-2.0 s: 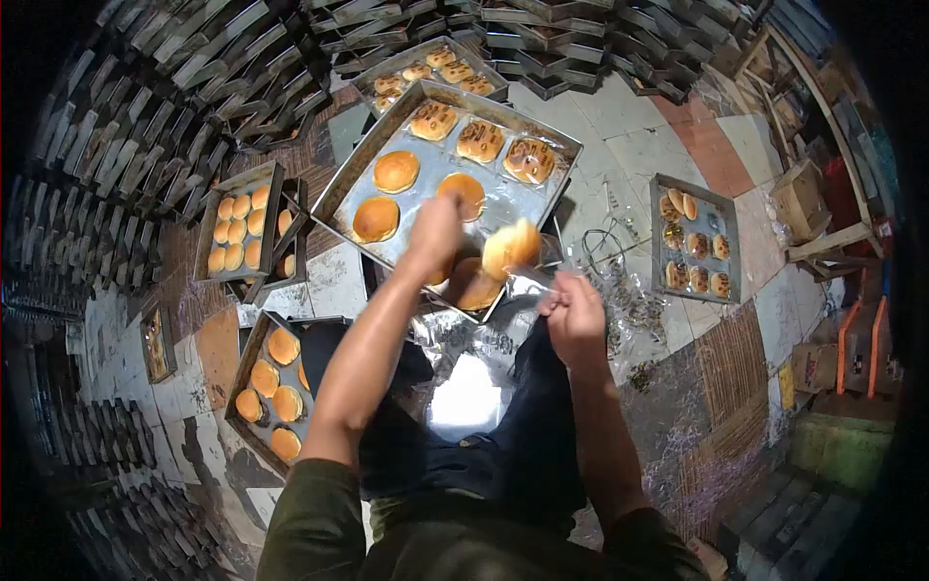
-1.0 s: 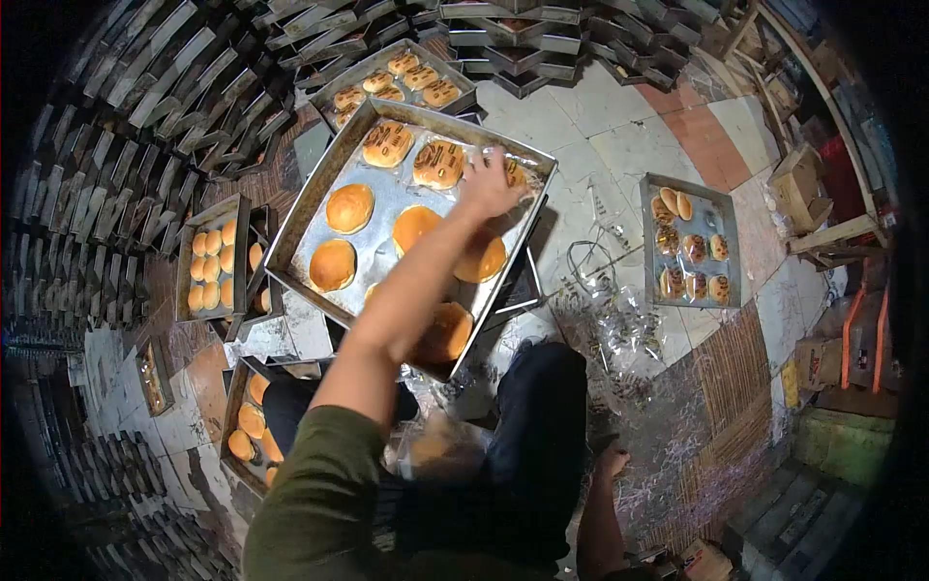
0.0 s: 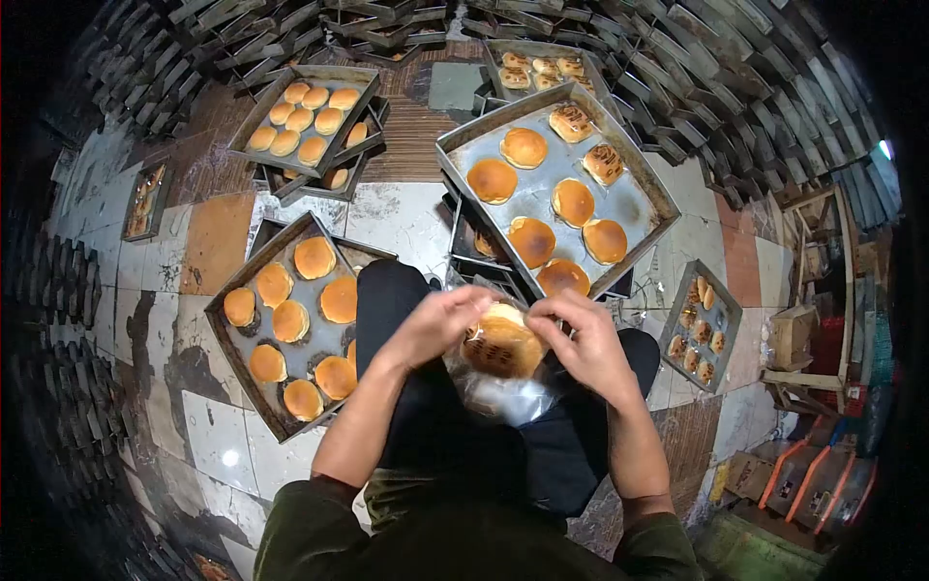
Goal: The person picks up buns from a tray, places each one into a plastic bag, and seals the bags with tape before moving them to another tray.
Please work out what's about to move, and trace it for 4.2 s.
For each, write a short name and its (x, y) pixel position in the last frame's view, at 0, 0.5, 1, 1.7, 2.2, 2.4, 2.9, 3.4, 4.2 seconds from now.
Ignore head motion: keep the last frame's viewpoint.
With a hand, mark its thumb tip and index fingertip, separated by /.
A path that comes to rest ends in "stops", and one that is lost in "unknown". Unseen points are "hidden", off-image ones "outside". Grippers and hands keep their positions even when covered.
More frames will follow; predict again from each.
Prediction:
golden bun: (504, 341) (518, 315) (558, 321) (640, 222) (647, 206) stops
golden bun: (604, 163) (604, 163) (604, 163) (604, 163) (608, 164) (608, 161) (589, 288) (547, 334) (539, 288)
clear printed plastic bag: (501, 349) (527, 322) (578, 328) (666, 251) (655, 351) (649, 364) hidden hidden hidden
clear printed plastic bag: (604, 163) (604, 163) (604, 163) (604, 163) (610, 164) (611, 161) (594, 293) (547, 344) (555, 299)
left hand: (481, 295)/(499, 294) (484, 278)/(499, 284) (550, 259)/(537, 258) (606, 188)/(590, 182) (623, 187)/(622, 154) (626, 169)/(619, 144) (583, 263)/(621, 261) (551, 315)/(572, 290) (531, 226)/(547, 228)
right hand: (537, 326)/(539, 317) (663, 318)/(652, 317) (649, 338)/(644, 359) (699, 270)/(697, 277) (657, 379)/(656, 385) (639, 398)/(654, 399) (671, 279)/(670, 251) (594, 325)/(601, 317) (627, 329)/(627, 353)

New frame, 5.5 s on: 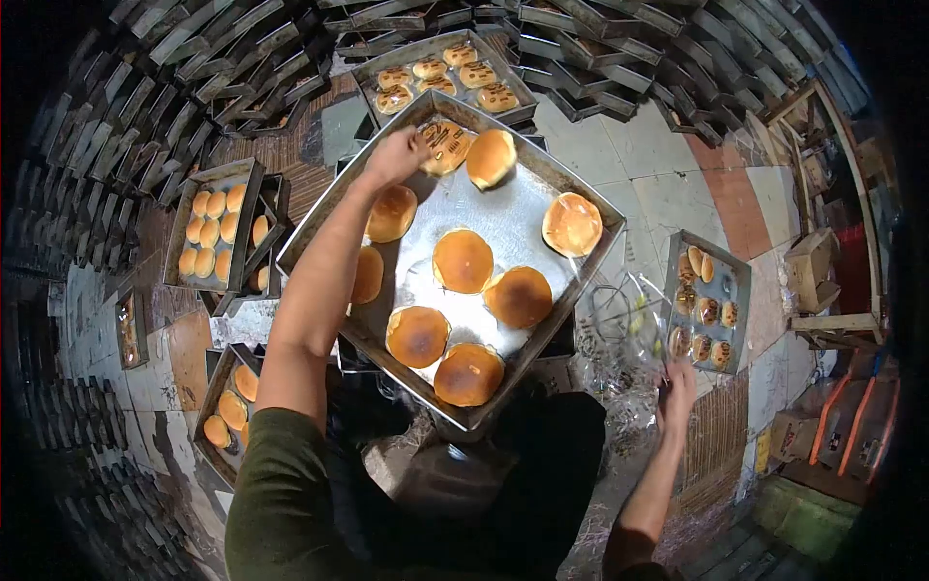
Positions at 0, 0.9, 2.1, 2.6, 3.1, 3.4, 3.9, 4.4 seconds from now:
golden bun: (441, 147) (420, 432) (335, 537) (433, 497) (398, 225) (485, 260) (491, 214) (213, 382)
clear printed plastic bag: (441, 147) (425, 426) (352, 519) (449, 481) (490, 264) (617, 342) hidden hidden
left hand: (436, 157)/(423, 151) (364, 409)/(410, 389) (254, 495)/(281, 487) (413, 461)/(408, 462) (386, 210)/(366, 216) (453, 240)/(422, 201) (499, 241)/(481, 185) (418, 370)/(399, 376)
right hand: (671, 362)/(670, 364) (541, 448)/(545, 408) (382, 549)/(402, 549) (483, 502)/(485, 519) (576, 292)/(571, 311) (667, 396)/(661, 405) (596, 483)/(584, 485) (583, 490)/(570, 489)

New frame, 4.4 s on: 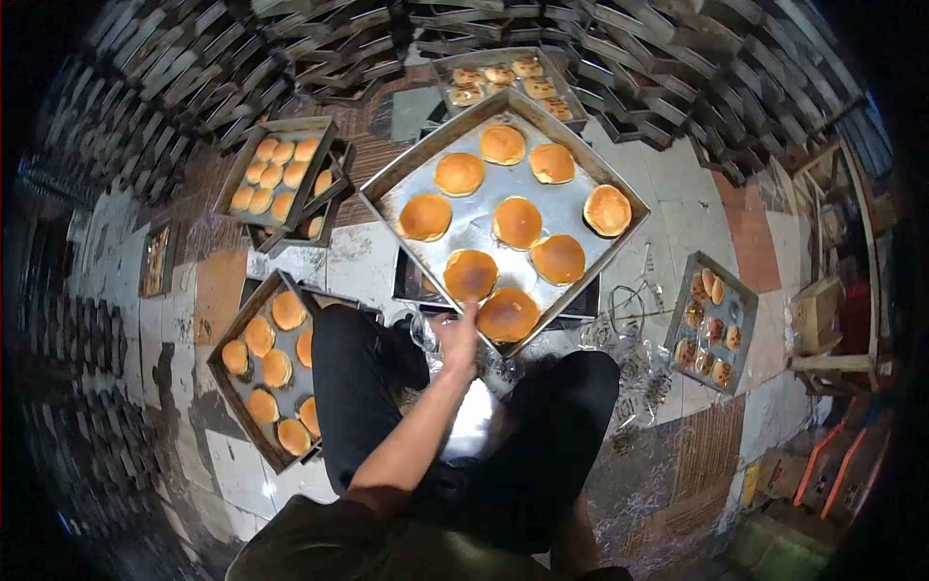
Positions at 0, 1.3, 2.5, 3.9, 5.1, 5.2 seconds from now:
metal baking tray: (504, 218) (264, 374) (275, 360) stops
golden bun: hidden (484, 290) (498, 282) (471, 376) (518, 292) (511, 282)
clear printed plastic bag: hidden (484, 290) (491, 291) (465, 392) (561, 314) (573, 325)
left hand: (472, 296)/(448, 307) (270, 464)/(262, 451) (273, 428)/(302, 403) (421, 313)/(445, 317) (472, 254)/(457, 256) (508, 263)/(487, 246)
right hand: (584, 468)/(572, 466) (636, 332)/(636, 323) (541, 307)/(540, 234) (532, 373)/(537, 396) (649, 299)/(643, 312) (636, 299)/(629, 309)

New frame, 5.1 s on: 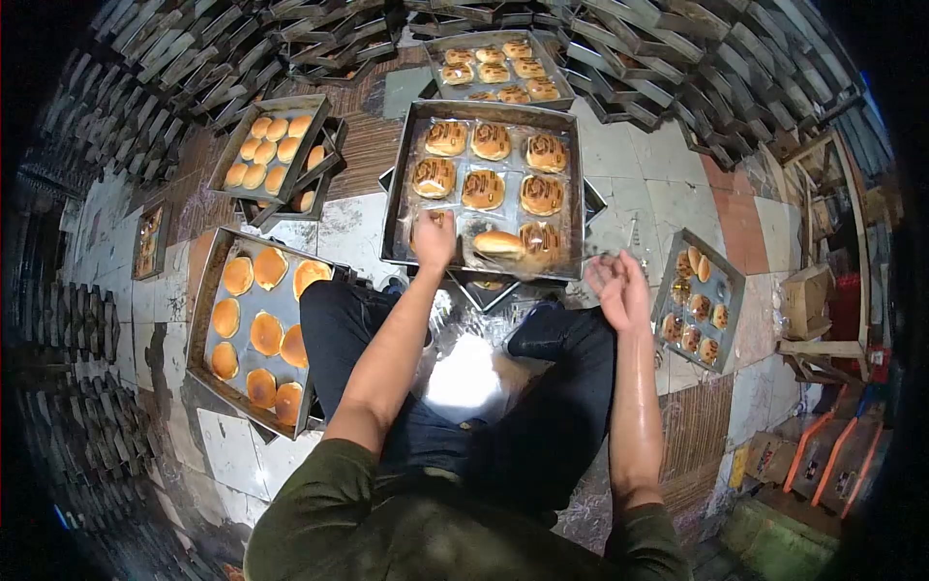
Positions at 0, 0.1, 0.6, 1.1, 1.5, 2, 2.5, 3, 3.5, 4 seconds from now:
golden bun: (499, 245) (495, 242) (484, 226) (486, 237) stops
golden bun: (433, 225) (433, 225) (433, 225) (437, 214) (449, 336) (430, 351) (393, 316) (430, 310) (437, 235) (450, 236)
clear printed plastic bag: (433, 225) (433, 225) (433, 225) (437, 214) (450, 340) (432, 355) (400, 319) (436, 310) (472, 257) (573, 270)
left hand: (457, 214)/(443, 217) (491, 223)/(472, 208) (494, 236)/(481, 223) (451, 225)/(431, 195) (400, 352)/(448, 286) (389, 299)/(410, 301) (333, 300)/(355, 299) (412, 278)/(412, 285) (397, 223)/(396, 226) (467, 238)/(442, 206)
right hand: (628, 253)/(621, 265) (614, 252)/(607, 262) (648, 391)/(649, 398) (622, 379)/(624, 381) (475, 301)/(470, 277) (434, 343)/(436, 333) (437, 301)/(455, 318) (467, 276)/(479, 306) (502, 245)/(503, 255) (574, 266)/(576, 280)

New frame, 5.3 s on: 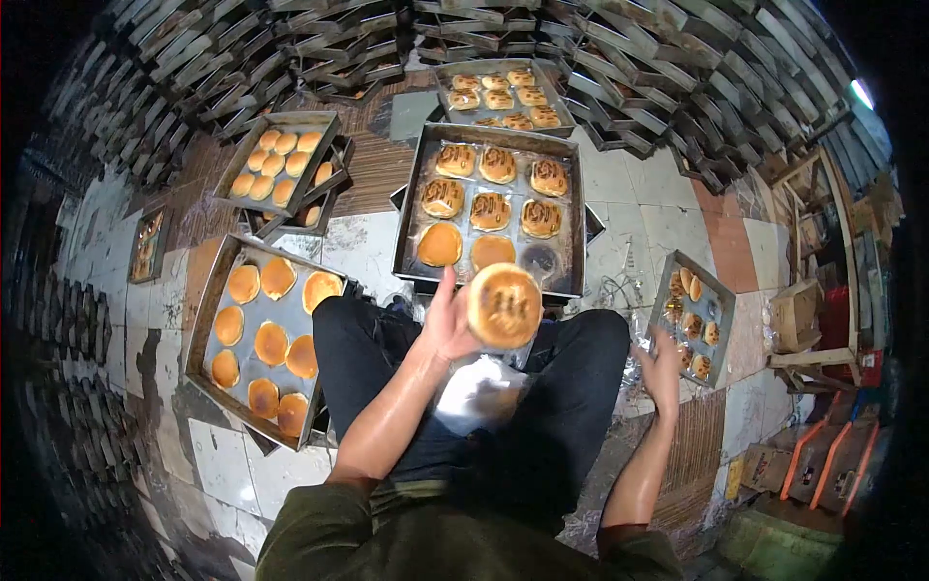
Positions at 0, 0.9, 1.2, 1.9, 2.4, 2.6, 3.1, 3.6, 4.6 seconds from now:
golden bun: (504, 305) (458, 314) (437, 327) (538, 261) (554, 263) stops
golden bun: (541, 218) (541, 218) (541, 218) (541, 218) (541, 218) (547, 214) (538, 207) (503, 322) (480, 318)
clear printed plastic bag: (504, 305) (444, 319) (445, 334) (562, 272) (632, 316) hidden hidden hidden hidden
clear printed plastic bag: (541, 218) (541, 218) (541, 218) (541, 218) (541, 218) (547, 214) (539, 212) (503, 329) (483, 322)
left hand: (455, 268)/(516, 268) (382, 288)/(414, 284) (406, 282)/(425, 281) (497, 235)/(487, 239) (530, 224)/(516, 217) (554, 220)/(537, 199) (535, 211)/(527, 189) (450, 327)/(517, 295) (426, 291)/(440, 290)
right hand: (634, 352)/(650, 332) (534, 287)/(527, 290) (511, 318)/(514, 342) (596, 264)/(596, 273) (658, 334)/(660, 341) (653, 386)/(656, 387) (612, 397)/(622, 376) (560, 315)/(559, 276) (529, 303)/(530, 318)

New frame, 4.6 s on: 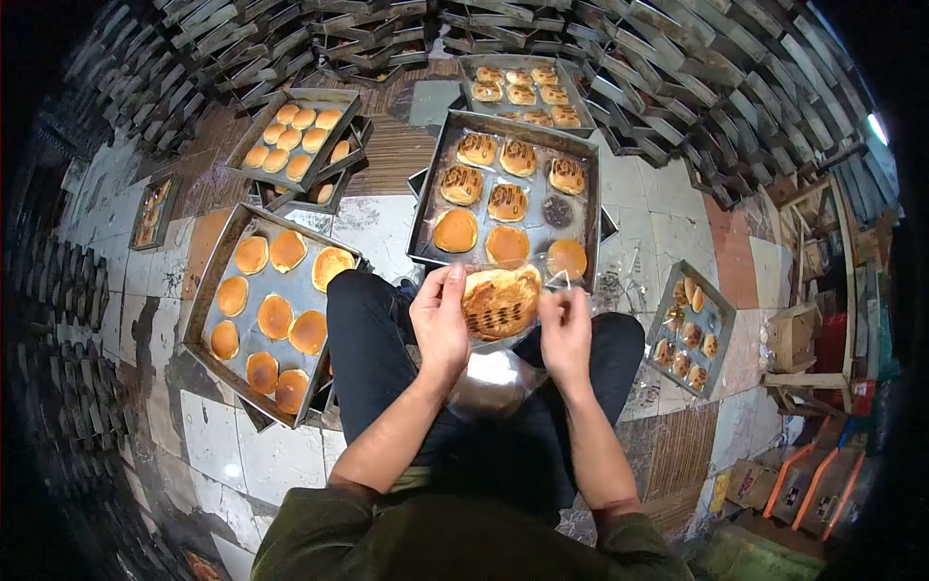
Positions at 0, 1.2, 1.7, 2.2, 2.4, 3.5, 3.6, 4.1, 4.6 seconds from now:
golden bun: (501, 302) (570, 224) stops
golden bun: (507, 202) (507, 202) (512, 198) (519, 212) (513, 285) (498, 250) (504, 251) (556, 221) (563, 221)
clear printed plastic bag: (504, 306) (626, 263) hidden hidden hidden hidden hidden hidden hidden
clear printed plastic bag: (507, 202) (507, 202) (512, 198) (519, 216) (513, 290) (499, 254) (506, 255) (558, 221) (565, 221)
left hand: (452, 270)/(465, 270) (523, 202)/(504, 200) (534, 212)/(513, 184) (497, 183)/(536, 196) (481, 268)/(522, 255) (457, 215)/(475, 219) (467, 217)/(480, 222) (551, 204)/(534, 209) (555, 195)/(548, 197)
right hand: (552, 291)/(551, 306) (657, 266)/(654, 271) (654, 362)/(655, 369) (641, 362)/(644, 366) (588, 249)/(580, 230) (575, 242)/(569, 252) (556, 249)/(552, 259) (586, 201)/(589, 213) (589, 214)/(590, 218)

